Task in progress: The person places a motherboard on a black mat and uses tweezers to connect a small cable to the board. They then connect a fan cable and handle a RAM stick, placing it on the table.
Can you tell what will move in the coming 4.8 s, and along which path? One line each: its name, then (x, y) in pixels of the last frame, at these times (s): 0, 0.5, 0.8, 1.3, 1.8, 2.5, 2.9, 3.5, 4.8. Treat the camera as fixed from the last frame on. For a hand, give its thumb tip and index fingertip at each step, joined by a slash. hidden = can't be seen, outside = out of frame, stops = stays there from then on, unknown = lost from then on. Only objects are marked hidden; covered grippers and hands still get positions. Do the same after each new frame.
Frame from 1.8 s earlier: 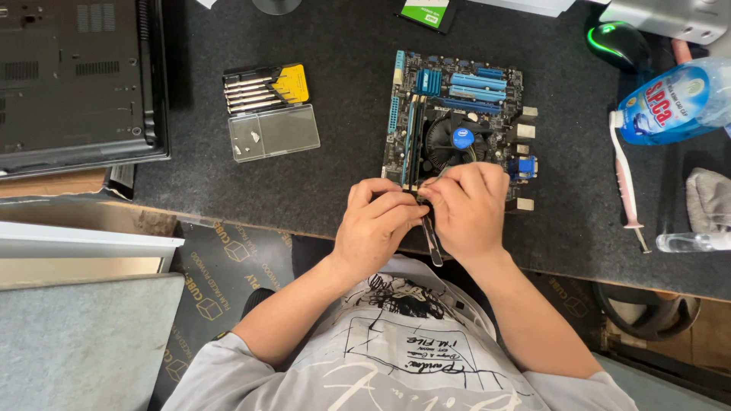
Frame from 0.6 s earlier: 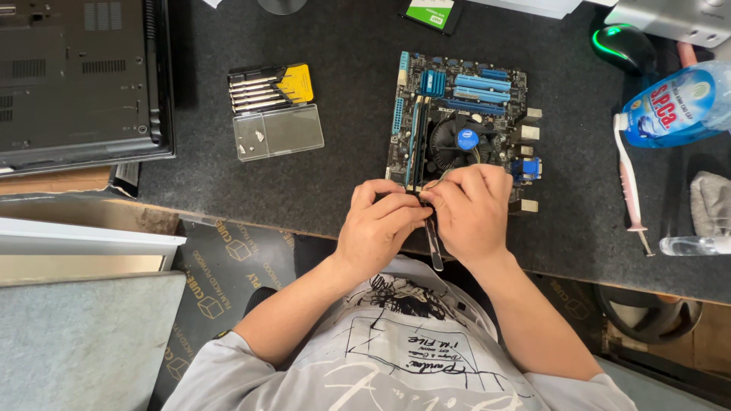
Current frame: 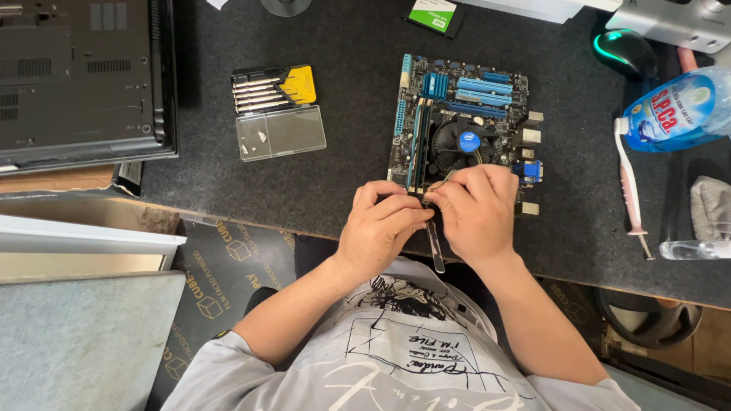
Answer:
metal tweezers: (434, 242) (433, 244) (434, 244) (434, 243) (435, 243) (436, 244) (434, 240) (440, 258) (624, 217)
fan cable with white connector: (468, 167) (467, 167) (467, 166) (467, 162) (467, 161) (535, 178) (538, 193) (530, 197) (530, 197)
left hand: (431, 225)/(429, 222) (431, 223)/(431, 222) (431, 224)/(431, 221) (431, 226)/(431, 223) (432, 226)/(432, 222) (430, 225)/(432, 223) (429, 222)/(434, 220) (435, 226)/(444, 221) (430, 217)/(428, 204)
right hand: (433, 192)/(440, 198) (436, 193)/(444, 199) (430, 190)/(435, 196) (432, 190)/(437, 196) (435, 191)/(440, 198) (581, 185)/(587, 193) (588, 217)/(587, 215) (567, 220)/(578, 215) (618, 226)/(626, 235)

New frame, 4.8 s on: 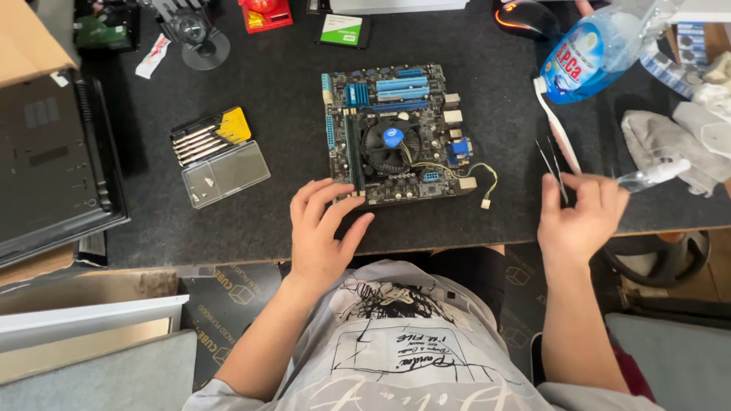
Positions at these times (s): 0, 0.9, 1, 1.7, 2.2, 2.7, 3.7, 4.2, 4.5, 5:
metal tweezers: (555, 171) hidden hidden hidden (539, 171) stops
left hand: (371, 218)/(363, 207) (380, 198)/(318, 148) (374, 216)/(321, 167) (353, 244)/(337, 203) (328, 115)/(315, 113) (349, 118)/(341, 119) (395, 149)/(393, 133) stops
right hand: (554, 181)/(566, 187) (458, 110)/(469, 82) (455, 104)/(464, 76) (444, 73)/(440, 66) (460, 194)/(488, 169) (442, 129)/(452, 134) (407, 160)/(422, 158) stops

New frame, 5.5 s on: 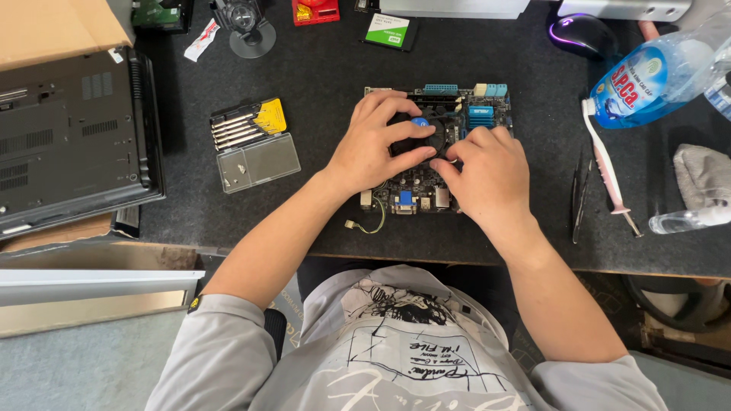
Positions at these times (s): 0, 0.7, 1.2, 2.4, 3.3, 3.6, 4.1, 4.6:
motherboard with CPU fan: (436, 147) (436, 148) (436, 147) (436, 147) (435, 149) (435, 151) (435, 150) (424, 157)
left hand: (433, 157)/(431, 139) (432, 157)/(431, 140) (432, 157)/(431, 139) (432, 156)/(431, 139) (382, 109)/(374, 80) (376, 106)/(365, 93) (369, 101)/(364, 96) (359, 195)/(341, 174)
right hand: (445, 168)/(456, 167) (445, 169)/(455, 167) (448, 171)/(453, 163) (444, 165)/(453, 162) (487, 216)/(508, 196) (459, 229)/(506, 196) (462, 221)/(505, 184) (509, 173)/(512, 129)

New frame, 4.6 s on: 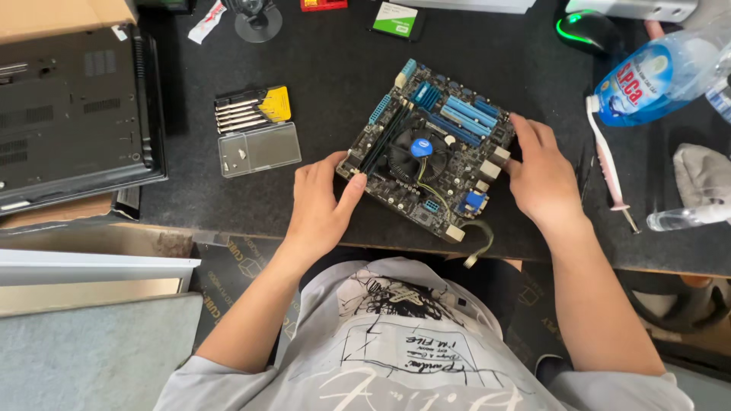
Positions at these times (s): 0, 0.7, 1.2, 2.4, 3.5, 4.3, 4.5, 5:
fan cable with white connector: (459, 221) (463, 230) (457, 159) (460, 166) stops
left hand: (364, 183)/(347, 162) (370, 198)/(347, 168) (370, 195)/(349, 168) (436, 188)/(425, 176) (435, 184)/(427, 180) (419, 222)/(404, 184) (419, 222)/(404, 186) (423, 235)/(411, 206)
right hand: (513, 168)/(518, 124) (493, 252)/(497, 250) (501, 133)/(500, 138) (435, 203)/(446, 195) (437, 201)/(443, 208) (427, 201)/(440, 201) (430, 200)/(442, 199) (426, 204)/(445, 199)

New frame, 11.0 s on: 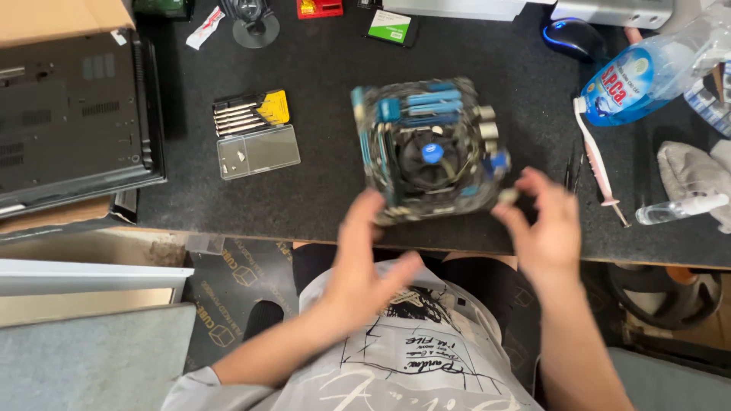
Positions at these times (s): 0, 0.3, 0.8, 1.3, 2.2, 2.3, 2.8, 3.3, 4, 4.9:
left hand: (418, 267)/(379, 204) (464, 310)/(447, 235) (540, 302)/(539, 238) (423, 177)/(420, 171) (429, 198)/(423, 188) (429, 198)/(422, 187) (428, 197)/(420, 188) (428, 196)/(421, 189) (426, 195)/(419, 186) (432, 209)/(421, 189)
right hand: (499, 214)/(527, 181) (512, 168)/(526, 141) (483, 121)/(494, 86) (487, 177)/(492, 174) stops

